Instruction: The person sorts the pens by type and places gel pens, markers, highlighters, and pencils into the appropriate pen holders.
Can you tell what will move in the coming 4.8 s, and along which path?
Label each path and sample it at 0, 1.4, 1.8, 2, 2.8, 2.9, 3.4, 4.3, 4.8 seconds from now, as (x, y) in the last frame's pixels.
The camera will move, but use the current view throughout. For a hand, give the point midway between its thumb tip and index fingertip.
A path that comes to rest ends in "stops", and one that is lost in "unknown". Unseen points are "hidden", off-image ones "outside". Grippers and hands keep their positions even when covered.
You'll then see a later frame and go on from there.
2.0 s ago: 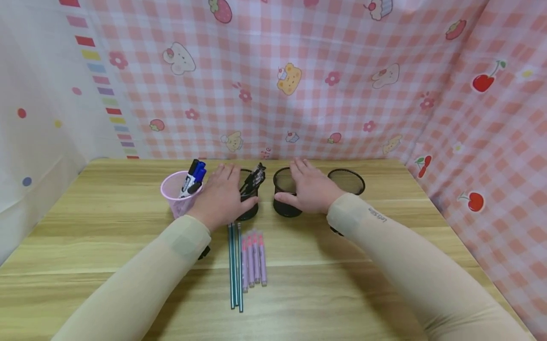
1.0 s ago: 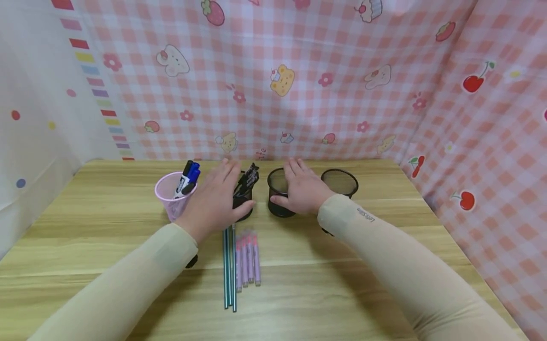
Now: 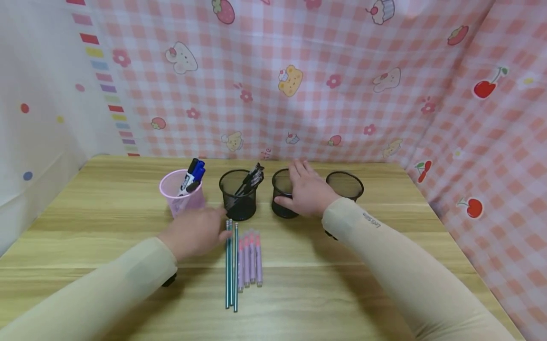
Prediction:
teal pencil: (227, 264) (208, 269) (206, 269) (206, 269) (204, 270) (203, 270) (210, 247) (243, 198) (245, 173)
left hand: (230, 222) (224, 233) (223, 230) (223, 230) (223, 231) (224, 231) (225, 207) (229, 165) (218, 154)

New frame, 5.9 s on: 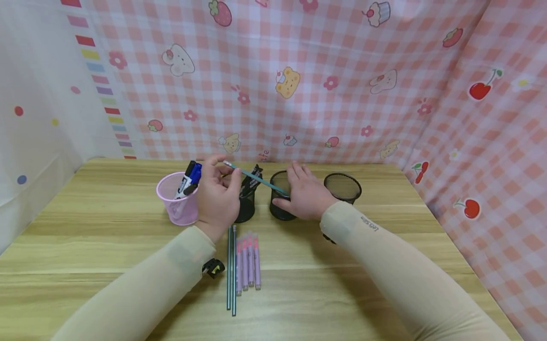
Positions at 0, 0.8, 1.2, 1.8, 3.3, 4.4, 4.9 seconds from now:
teal pencil: (261, 180) (274, 187) (276, 189) stops
teal pencil: (228, 265) (228, 265) (228, 265) (228, 265) (228, 265) (208, 266) (204, 265)
left hand: (235, 164) (249, 172) (253, 174) (246, 178) (232, 227) (223, 237) (223, 235)

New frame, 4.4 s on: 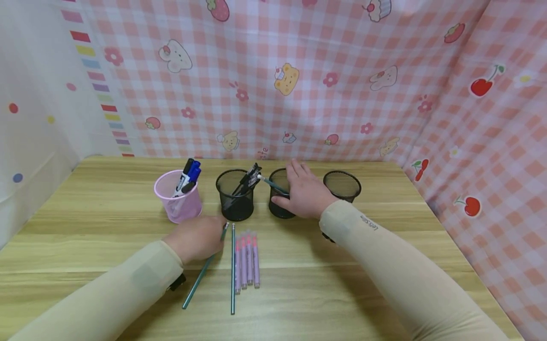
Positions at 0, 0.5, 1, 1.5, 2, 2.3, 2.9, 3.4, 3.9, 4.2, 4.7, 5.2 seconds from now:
teal pencil: (206, 265) (202, 264) (199, 263) (204, 254) (213, 245) (219, 236) (232, 205) (233, 179) (236, 171) (244, 172) (252, 174) (260, 178)
left hand: (221, 235) (221, 234) (222, 229) (226, 227) (227, 213) (228, 192) (223, 171) (209, 158) (211, 156) (218, 155) (231, 158) (240, 162)

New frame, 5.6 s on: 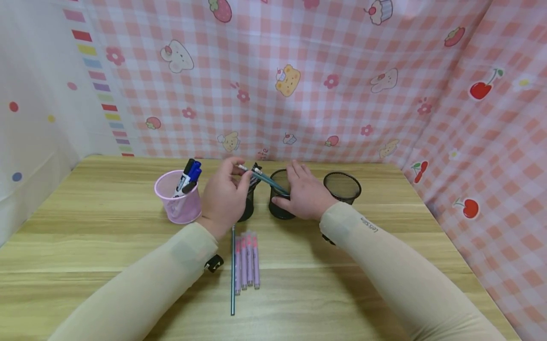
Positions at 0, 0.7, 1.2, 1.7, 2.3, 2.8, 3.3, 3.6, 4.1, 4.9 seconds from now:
teal pencil: (233, 269) (233, 269) (233, 269) (233, 269) (233, 269) (233, 269) (233, 269) (232, 271) (231, 271) (214, 276)
left hand: (249, 166) (254, 170) (255, 173) (251, 189) (244, 221) (237, 228) (236, 231) (235, 233) (233, 236) (229, 235)

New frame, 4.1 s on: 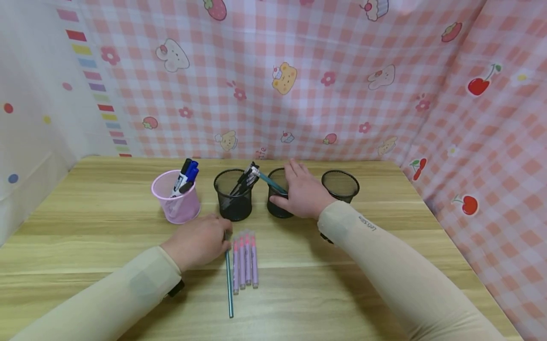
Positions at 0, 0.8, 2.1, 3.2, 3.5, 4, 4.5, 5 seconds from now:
teal pencil: (228, 271) (212, 275) (196, 270) (212, 248) (221, 240) (234, 214) (236, 192) (236, 176)
left hand: (231, 236) (227, 234) (224, 232) (233, 207) (233, 199) (228, 181) (220, 165) (212, 155)

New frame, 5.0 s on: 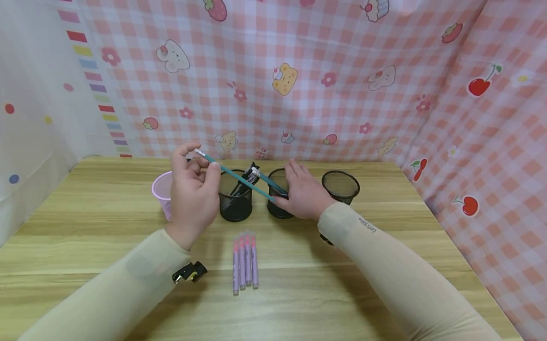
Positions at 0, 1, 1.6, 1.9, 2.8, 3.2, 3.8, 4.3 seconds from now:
teal pencil: (236, 176) (242, 165) (256, 175) (263, 179) (274, 183) stops
left hand: (212, 155) (220, 152) (233, 157) (238, 161) (252, 170) (254, 170) (255, 173) (253, 187)

